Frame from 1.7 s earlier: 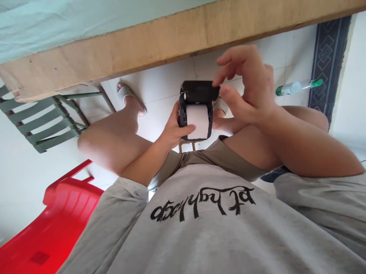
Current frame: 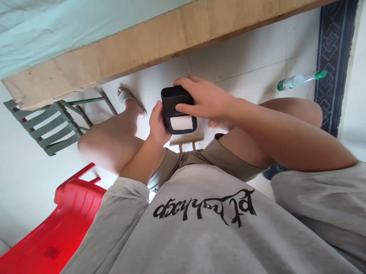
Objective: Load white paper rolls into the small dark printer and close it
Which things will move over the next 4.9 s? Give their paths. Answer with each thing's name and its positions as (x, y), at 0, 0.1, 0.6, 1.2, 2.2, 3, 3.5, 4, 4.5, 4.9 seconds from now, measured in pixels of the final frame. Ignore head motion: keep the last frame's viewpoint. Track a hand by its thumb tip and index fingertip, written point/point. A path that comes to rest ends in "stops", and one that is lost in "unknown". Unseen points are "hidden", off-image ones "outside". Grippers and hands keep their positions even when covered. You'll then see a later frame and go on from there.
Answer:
small dark portable printer: (179, 110) (182, 109) (184, 111) (187, 113) (188, 113) (184, 113) stops
thick white paper roll: (181, 123) (185, 122) (186, 124) (186, 123) (190, 115) (165, 37) (166, 21) (166, 6) stops
thin white paper roll: hidden hidden hidden hidden hidden hidden hidden hidden (226, 45) (198, 113)
left hand: (155, 93)/(175, 100) (154, 92)/(175, 101) (160, 98)/(178, 102) (168, 98)/(180, 106) (180, 103)/(182, 108) (173, 101)/(179, 107) (175, 99)/(183, 106) (175, 99)/(183, 106) (172, 102)/(179, 107) (173, 102)/(179, 104)
right hand: (178, 106)/(172, 88) (182, 100)/(174, 85) (190, 116)/(177, 88) (191, 115)/(177, 91) (200, 113)/(190, 104) (150, 54)/(150, 36) unknown

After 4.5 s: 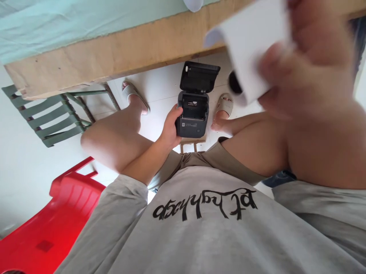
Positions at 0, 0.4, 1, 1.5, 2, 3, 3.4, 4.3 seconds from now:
thin white paper roll: (256, 52) (211, 117) (199, 111) (195, 120) (193, 117) (200, 109) (196, 102) (201, 117)
left hand: (182, 103)/(187, 108) (183, 103)/(188, 106) (184, 101)/(188, 106) (181, 100)/(191, 108) (182, 102)/(187, 107) (182, 101)/(188, 108) (183, 100)/(186, 108) (199, 119)/(192, 107)
right hand: (223, 74)/(220, 48) (191, 99)/(201, 98) (192, 113)/(197, 98) (191, 127)/(178, 107) (192, 121)/(178, 107) (195, 116)/(181, 101) (205, 107)/(187, 94) (219, 82)/(224, 84)

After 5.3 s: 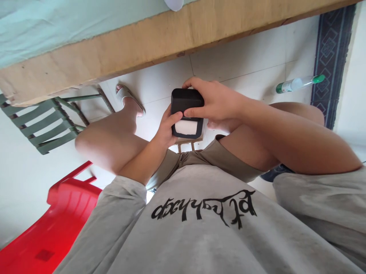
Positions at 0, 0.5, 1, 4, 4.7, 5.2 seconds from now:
small dark portable printer: (188, 113) (187, 110) (188, 110) (180, 116) (187, 115) (184, 115)
thick white paper roll: (174, 3) (174, 3) (174, 3) (188, 119) (190, 103) (185, 108)
thin white paper roll: (186, 127) (187, 122) (188, 119) hidden hidden hidden
left hand: (183, 110)/(184, 107) (166, 95)/(181, 101) (172, 96)/(181, 104) (171, 103)/(176, 111) (179, 105)/(182, 107) (167, 98)/(176, 109)
right hand: (186, 113)/(184, 90) (187, 105)/(179, 88) (197, 106)/(181, 87) (176, 125)/(161, 113) (195, 107)/(185, 97) (185, 109)/(190, 115)

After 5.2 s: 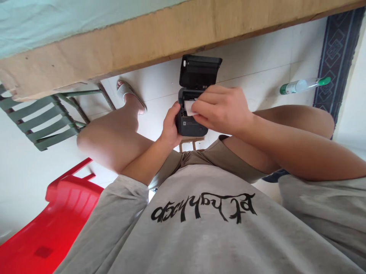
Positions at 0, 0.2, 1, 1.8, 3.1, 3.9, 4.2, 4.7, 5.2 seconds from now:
small dark portable printer: (192, 113) (193, 113) (199, 115) (188, 117) (191, 113) (194, 115) (195, 114) (193, 115) (192, 116)
thick white paper roll: (192, 107) (192, 110) (199, 129) (188, 130) (192, 128) (194, 130) (195, 128) (195, 112) (199, 107)
left hand: (176, 95)/(184, 107) (190, 106)/(187, 107) (199, 121)/(193, 106) (181, 106)/(184, 107) (171, 101)/(185, 104) (173, 100)/(185, 106) (175, 100)/(185, 105) (175, 99)/(184, 105) (179, 99)/(188, 105)
right hand: (194, 108)/(198, 114) (190, 127)/(195, 125) (210, 98)/(206, 85) (189, 117)/(187, 92) (191, 111)/(186, 93) (197, 119)/(183, 93) (199, 114)/(184, 94) (201, 98)/(196, 106) (208, 109)/(195, 94)

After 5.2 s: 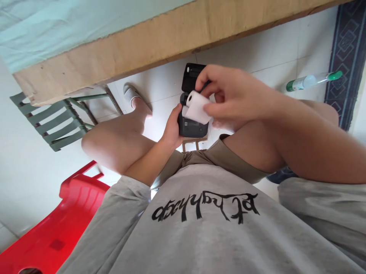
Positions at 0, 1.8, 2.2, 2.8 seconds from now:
thick white paper roll: (198, 107) outside stops
thin white paper roll: hidden hidden (264, 23) (199, 101)

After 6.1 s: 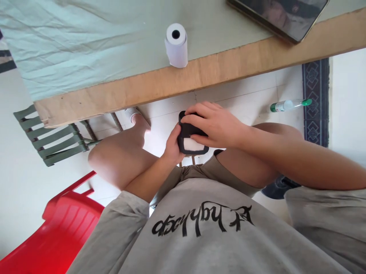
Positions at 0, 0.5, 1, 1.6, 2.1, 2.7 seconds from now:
thin white paper roll: (193, 144) (193, 139) (192, 138) (194, 132) (195, 131) (211, 102)
right hand: (191, 133)/(183, 122) (190, 131)/(180, 115) (191, 127)/(180, 119) (199, 125)/(196, 130) (200, 126)/(194, 124) (204, 112)/(196, 105)

